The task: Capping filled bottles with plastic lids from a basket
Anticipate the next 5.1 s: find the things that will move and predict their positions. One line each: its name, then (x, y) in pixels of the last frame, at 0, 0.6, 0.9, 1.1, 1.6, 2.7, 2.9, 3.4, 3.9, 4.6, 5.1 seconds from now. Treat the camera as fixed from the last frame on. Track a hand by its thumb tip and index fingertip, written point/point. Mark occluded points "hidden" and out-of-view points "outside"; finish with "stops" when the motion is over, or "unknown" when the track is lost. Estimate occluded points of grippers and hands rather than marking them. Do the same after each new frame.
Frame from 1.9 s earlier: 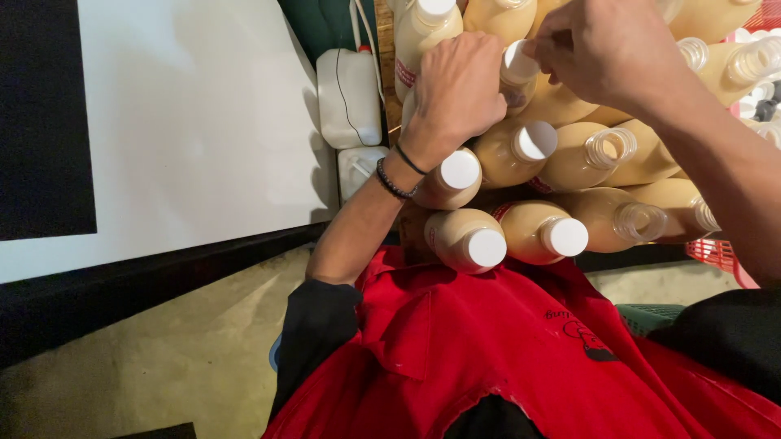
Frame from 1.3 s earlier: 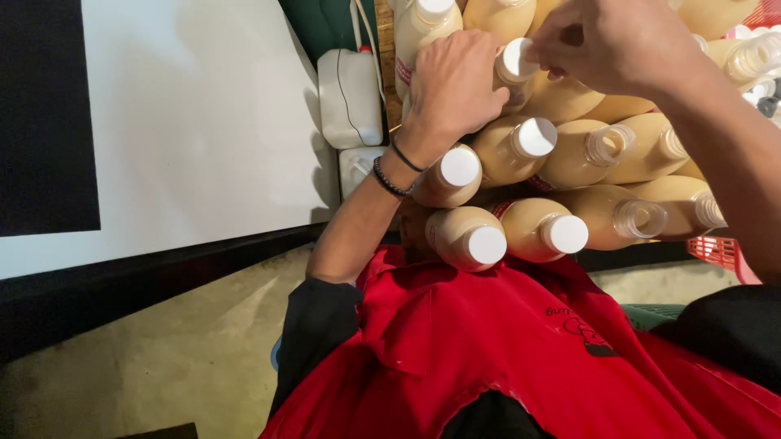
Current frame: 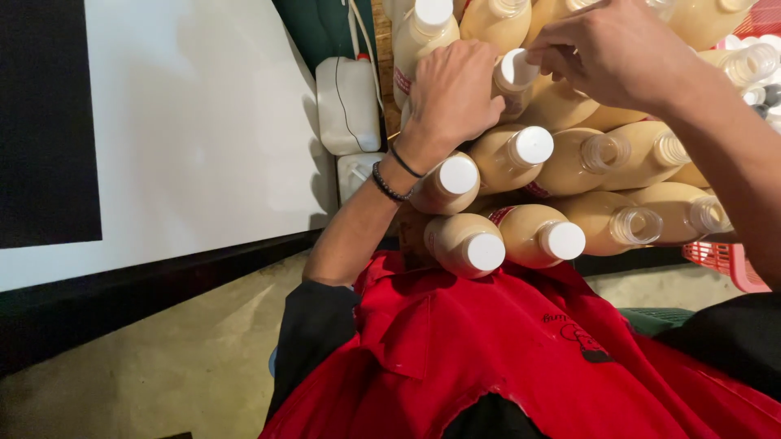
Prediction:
white plastic bottle cap: hidden hidden hidden hidden hidden hidden hidden hidden hidden outside (680, 71)
left hand: (495, 94)/(479, 78) (499, 96)/(479, 80) (485, 91)/(478, 85) (494, 91)/(479, 81) (501, 90)/(481, 77) (678, 384)/(686, 357) (696, 384)/(709, 360) outside outside outside (561, 62)/(549, 38)
right hand: (545, 55)/(535, 58) (550, 50)/(535, 57) (548, 47)/(534, 51) (547, 46)/(533, 50) (552, 43)/(537, 46) (639, 329)/(637, 354) (638, 362)/(663, 327) outside (775, 173)/(766, 159) outside (678, 112)/(671, 36)

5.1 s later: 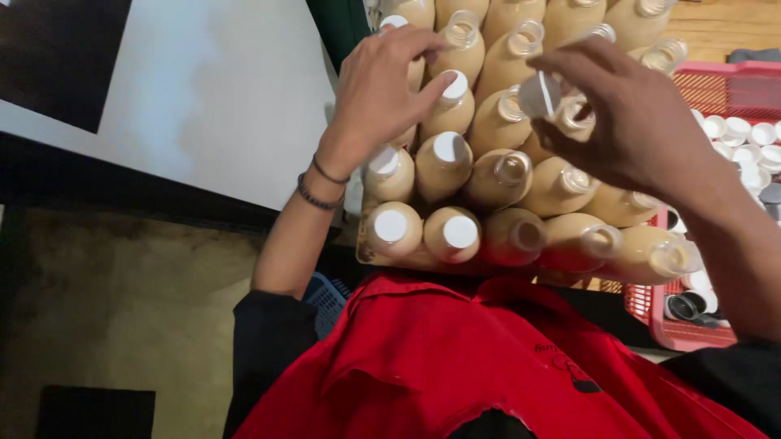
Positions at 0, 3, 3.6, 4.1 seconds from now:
white plastic bottle cap: (538, 95) (461, 27) (460, 22) (459, 18)
left hand: (454, 74)/(447, 55) (434, 51)/(434, 41) (562, 105)/(569, 46) (729, 187)/(733, 189)
right hand: (541, 129)/(529, 66) (428, 46)/(484, 54) (727, 268)/(733, 304) (708, 268)/(725, 277)

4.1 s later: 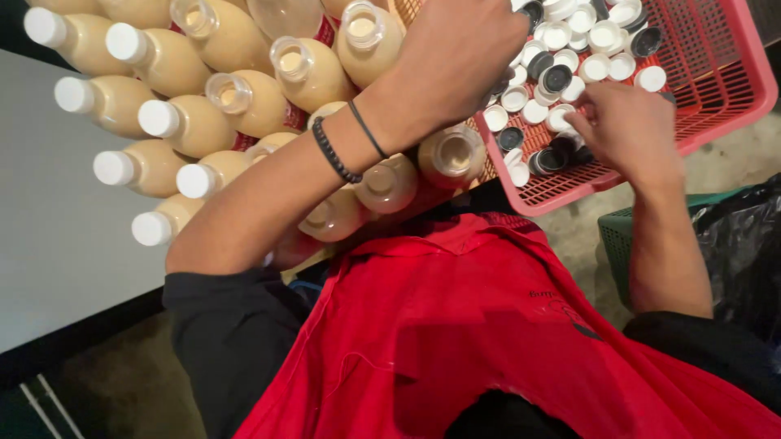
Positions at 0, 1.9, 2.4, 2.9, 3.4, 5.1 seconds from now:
white plastic bottle cap: hidden (81, 46) outside outside outside hidden
left hand: (492, 53)/(493, 55) (82, 48)/(51, 51) outside (174, 1)/outside (179, 3)/(131, 3) unknown
right hand: (566, 116)/(588, 115) (121, 44)/(121, 29) outside outside outside unknown

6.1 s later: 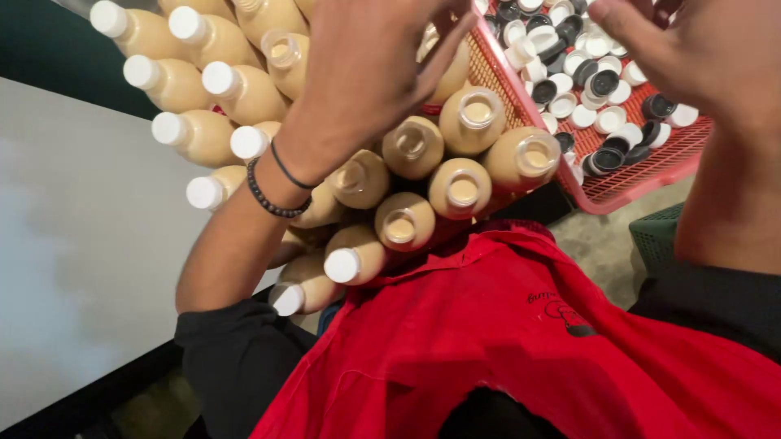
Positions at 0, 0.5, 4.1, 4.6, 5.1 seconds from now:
left hand: (468, 12)/(449, 24) (592, 44)/(582, 36) unknown
right hand: outside/(661, 34) (532, 60)/(539, 45) unknown

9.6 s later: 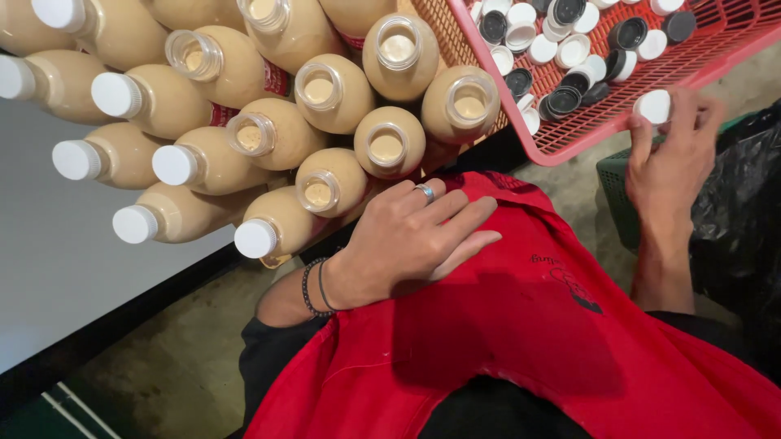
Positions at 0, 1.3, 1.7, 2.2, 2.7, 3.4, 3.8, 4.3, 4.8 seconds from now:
white plastic bottle cap: hidden hidden hidden (618, 51) (509, 97) (315, 177) (331, 166) (326, 172) (325, 180)
left hand: (501, 228)/(484, 202) (482, 214)/(464, 186) (482, 210)/(464, 183) (465, 212)/(445, 185) (279, 212)/(240, 201) (331, 199)/(301, 184) (330, 192)/(305, 188) (327, 190)/(309, 186) (305, 191)/(305, 190)
right hand: (645, 114)/(672, 93) (532, 54)/(518, 22) (525, 53)/(519, 33) (610, 70)/(609, 44) (580, 61)/(574, 37) (332, 192)/(306, 163) (335, 188)/(358, 146) (345, 185)/(327, 171) (349, 189)/(327, 152)

